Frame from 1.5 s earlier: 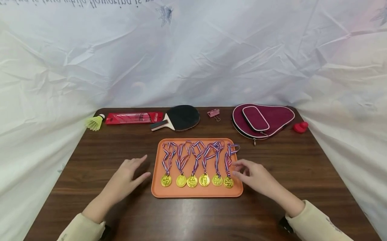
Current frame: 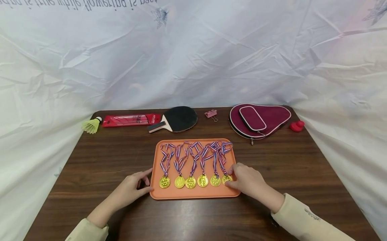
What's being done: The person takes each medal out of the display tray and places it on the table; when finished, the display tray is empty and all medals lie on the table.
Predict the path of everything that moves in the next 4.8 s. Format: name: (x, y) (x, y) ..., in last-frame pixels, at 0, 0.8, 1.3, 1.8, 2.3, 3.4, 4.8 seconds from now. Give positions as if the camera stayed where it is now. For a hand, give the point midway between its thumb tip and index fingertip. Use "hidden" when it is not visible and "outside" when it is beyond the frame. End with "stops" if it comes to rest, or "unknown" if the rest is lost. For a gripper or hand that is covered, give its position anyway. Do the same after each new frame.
gold medal with striped ribbon: (227, 180) (228, 179) (228, 181) (239, 163) (254, 162) (252, 181) hidden
right hand: (230, 182) (228, 181) (231, 179) (242, 162) (259, 162) (258, 180) (220, 181)

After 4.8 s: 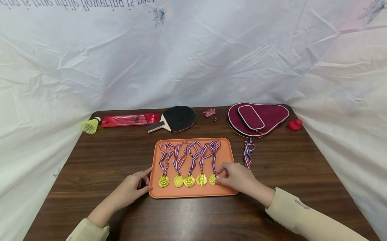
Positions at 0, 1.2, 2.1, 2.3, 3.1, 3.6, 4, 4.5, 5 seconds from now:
gold medal with striped ribbon: (213, 179) (214, 177) (219, 168) (226, 160) (273, 152) (275, 165) (274, 175) (273, 178) (273, 179)
right hand: (218, 179) (216, 180) (222, 167) (230, 160) (279, 152) (282, 164) (279, 175) (279, 179) (280, 170)

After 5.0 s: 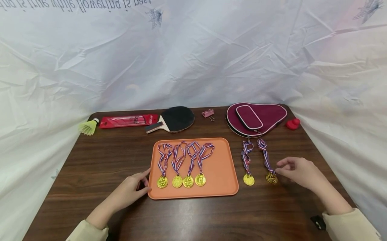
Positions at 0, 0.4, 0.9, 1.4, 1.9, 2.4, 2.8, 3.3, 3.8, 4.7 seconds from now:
gold medal with striped ribbon: (200, 180) (200, 180) (200, 180) (200, 179) (203, 179) (205, 179) (206, 175) (219, 161) (262, 147) (291, 163)
right hand: (279, 169) (243, 173) (212, 179) (204, 180) (205, 179) (207, 179) (207, 174) (223, 159) (269, 145) (297, 160)

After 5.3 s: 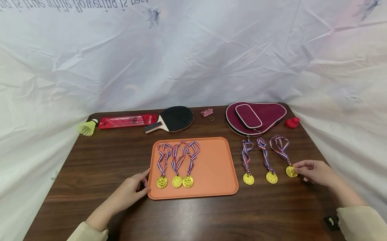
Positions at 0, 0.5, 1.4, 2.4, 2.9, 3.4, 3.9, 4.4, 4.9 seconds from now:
gold medal with striped ribbon: (162, 182) (162, 182) (162, 182) (162, 182) (162, 182) (162, 182) (160, 180) (140, 166) (131, 172)
left hand: (151, 180) (151, 180) (151, 180) (152, 178) (162, 184) (162, 185) (159, 181) (139, 166) (130, 172)
right hand: (296, 169) (299, 169) (235, 152) (230, 150) stops

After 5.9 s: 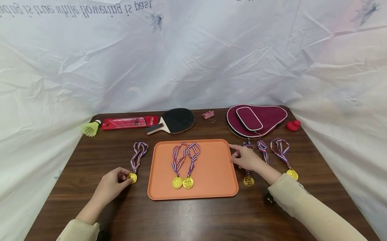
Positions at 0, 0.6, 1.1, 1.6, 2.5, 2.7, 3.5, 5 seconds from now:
gold medal with striped ribbon: (177, 183) (177, 183) (178, 182) (176, 181) (167, 173) (160, 167) (114, 158) (113, 180)
left hand: (130, 178) (166, 183) (177, 185) (176, 185) (166, 174) (158, 168) (111, 159) (155, 173)

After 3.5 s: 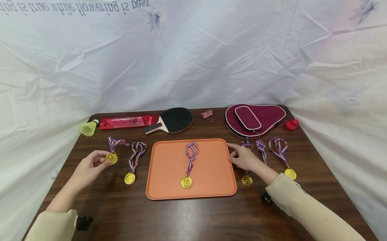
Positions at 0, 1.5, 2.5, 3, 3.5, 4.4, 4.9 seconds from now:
gold medal with striped ribbon: (112, 158) (110, 180) stops
gold medal with striped ribbon: (186, 182) (186, 182) (186, 182) (188, 182) (189, 180) (148, 157) (101, 147)
left hand: (109, 159) (153, 173) (186, 184) (186, 184) (184, 182) (146, 157) (95, 147)

